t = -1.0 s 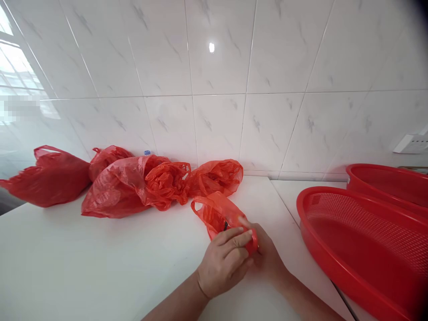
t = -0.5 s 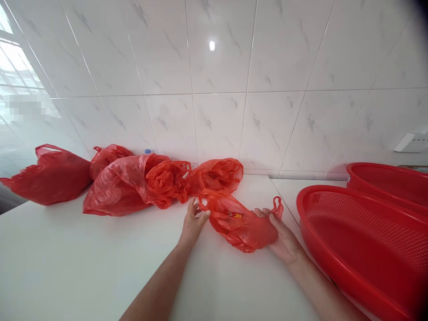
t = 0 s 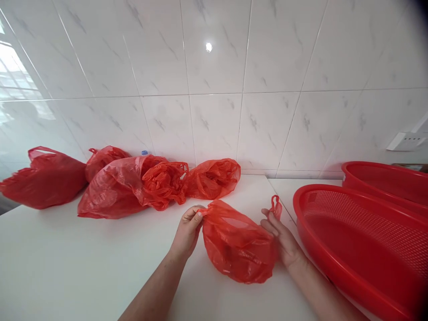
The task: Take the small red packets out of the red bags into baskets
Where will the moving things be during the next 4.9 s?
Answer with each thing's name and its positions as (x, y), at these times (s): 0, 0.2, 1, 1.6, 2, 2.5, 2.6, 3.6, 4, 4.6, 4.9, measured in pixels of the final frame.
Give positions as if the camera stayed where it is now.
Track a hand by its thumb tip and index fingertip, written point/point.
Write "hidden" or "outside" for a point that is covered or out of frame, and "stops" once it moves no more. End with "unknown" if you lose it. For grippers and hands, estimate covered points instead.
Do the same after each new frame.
small red plastic bag with packets: (239, 246) (237, 252) (244, 273) (246, 273) (243, 272) (244, 270) (245, 271) (248, 250) (248, 261) (245, 263) (201, 237)
left hand: (201, 212)/(204, 216) (206, 220)/(215, 215) unknown
right hand: (271, 213)/(264, 213) (269, 212)/(252, 217) (243, 239)/(232, 222) (247, 227)/(243, 231) (249, 232)/(244, 233) (249, 233)/(245, 233) (251, 233)/(243, 229) (266, 216)/(258, 217) (260, 221)/(254, 220) (257, 222)/(254, 219) (256, 221)/(254, 219)

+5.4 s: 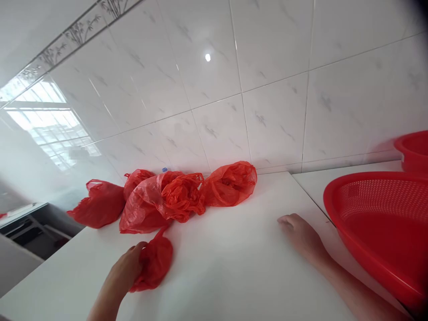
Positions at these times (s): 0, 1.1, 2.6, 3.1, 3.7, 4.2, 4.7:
small red plastic bag with packets: (154, 261) (172, 250) stops
red plastic bag of spare bags: (229, 185) (230, 182) (264, 205) (265, 204) (244, 198) (235, 196) (234, 198)
empty red plastic bag: hidden hidden hidden (274, 217) (279, 212) (274, 238) (270, 277)
left hand: (141, 262)/(151, 247) (231, 203)/(235, 190) (249, 213)/(249, 212) (260, 217)/(265, 224) (255, 207)/(245, 194) (240, 199)/(236, 198) (239, 201)/(232, 195)
right hand: (283, 225)/(278, 225) (289, 221)/(283, 224) (277, 222)/(277, 204) (278, 222)/(272, 216) (300, 207)/(288, 206) (278, 234)/(290, 243) (276, 295)/(276, 298)

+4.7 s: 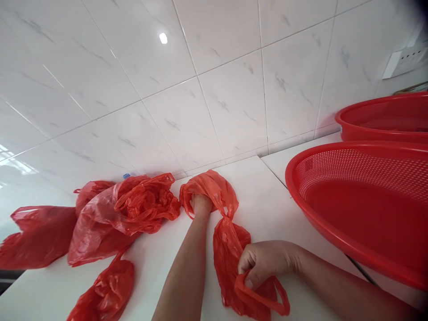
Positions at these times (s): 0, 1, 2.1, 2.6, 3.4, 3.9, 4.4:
red plastic bag of spare bags: (209, 193) (213, 188) (203, 184) stops
empty red plastic bag: (242, 272) (244, 267) (245, 257) (252, 257) (234, 231) (241, 226) (237, 224)
left hand: (213, 195)/(207, 190) (231, 202)/(229, 202) (229, 212)/(232, 210) (232, 238)/(239, 236) (203, 221)/(201, 223) (213, 222)/(212, 224) (201, 220)/(198, 225)
right hand: (247, 292)/(249, 291) (241, 268)/(248, 270) (243, 237)/(246, 242) (252, 217)/(267, 219) unknown

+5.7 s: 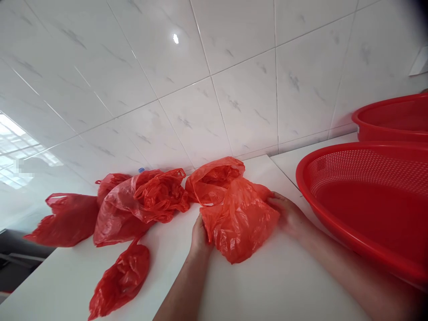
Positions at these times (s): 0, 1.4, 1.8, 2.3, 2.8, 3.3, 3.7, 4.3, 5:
empty red plastic bag: (239, 219) (235, 201) (236, 202) (240, 203) (243, 203) (238, 204) (241, 206) (238, 207) (240, 210)
left hand: (209, 210)/(211, 216) (204, 211)/(204, 212) (200, 207)/(208, 210) (244, 236)/(246, 228) (224, 217)/(228, 216) (247, 237)/(247, 235) (231, 222)/(232, 229) (230, 221)/(223, 228) (241, 240)/(242, 245)
right hand: (266, 199)/(264, 196) (267, 196)/(269, 199) (271, 190)/(272, 205) (249, 234)/(246, 228) (255, 214)/(259, 217) (247, 230)/(250, 228) (251, 219)/(262, 221) (260, 205)/(268, 211) (256, 211)/(257, 211)

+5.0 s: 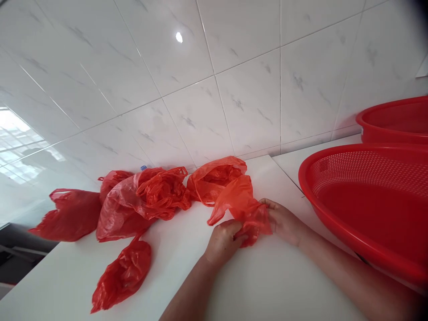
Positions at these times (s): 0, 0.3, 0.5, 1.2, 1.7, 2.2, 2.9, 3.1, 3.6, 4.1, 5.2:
empty red plastic bag: (242, 209) (248, 203) (248, 207) (242, 217) (241, 229) (238, 227) (238, 222) (243, 219) (249, 221) (244, 224) (245, 230)
left hand: (242, 238)/(243, 243) (256, 247)/(249, 251) (249, 236)/(239, 238) (224, 217)/(213, 205) (215, 222)/(217, 225) (220, 216)/(220, 214) (203, 210)/(200, 206) (237, 228)/(244, 225) (242, 243)/(240, 226) (231, 228)/(226, 212) (243, 250)/(239, 214)
right hand: (258, 210)/(259, 210) (266, 199)/(263, 199) (269, 196)/(271, 201) (264, 199)/(270, 209) (265, 202)/(265, 198) (251, 225)/(242, 223) (258, 225)/(261, 219) (261, 228)/(262, 221) (270, 214)/(269, 213) (259, 222)/(264, 220) (261, 213)/(260, 206)

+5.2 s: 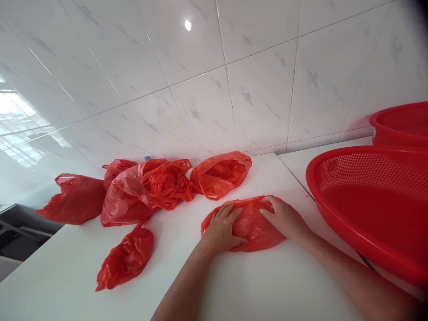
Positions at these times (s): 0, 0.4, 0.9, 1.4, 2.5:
left hand: (244, 243)/(242, 209) (261, 255)/(266, 233) (251, 231)/(252, 234) (250, 240)/(240, 211) (249, 239)/(245, 216)
right hand: (264, 209)/(263, 202) (260, 212)/(262, 201) (262, 215)/(263, 202) (259, 216)/(264, 203) (253, 217)/(252, 199)

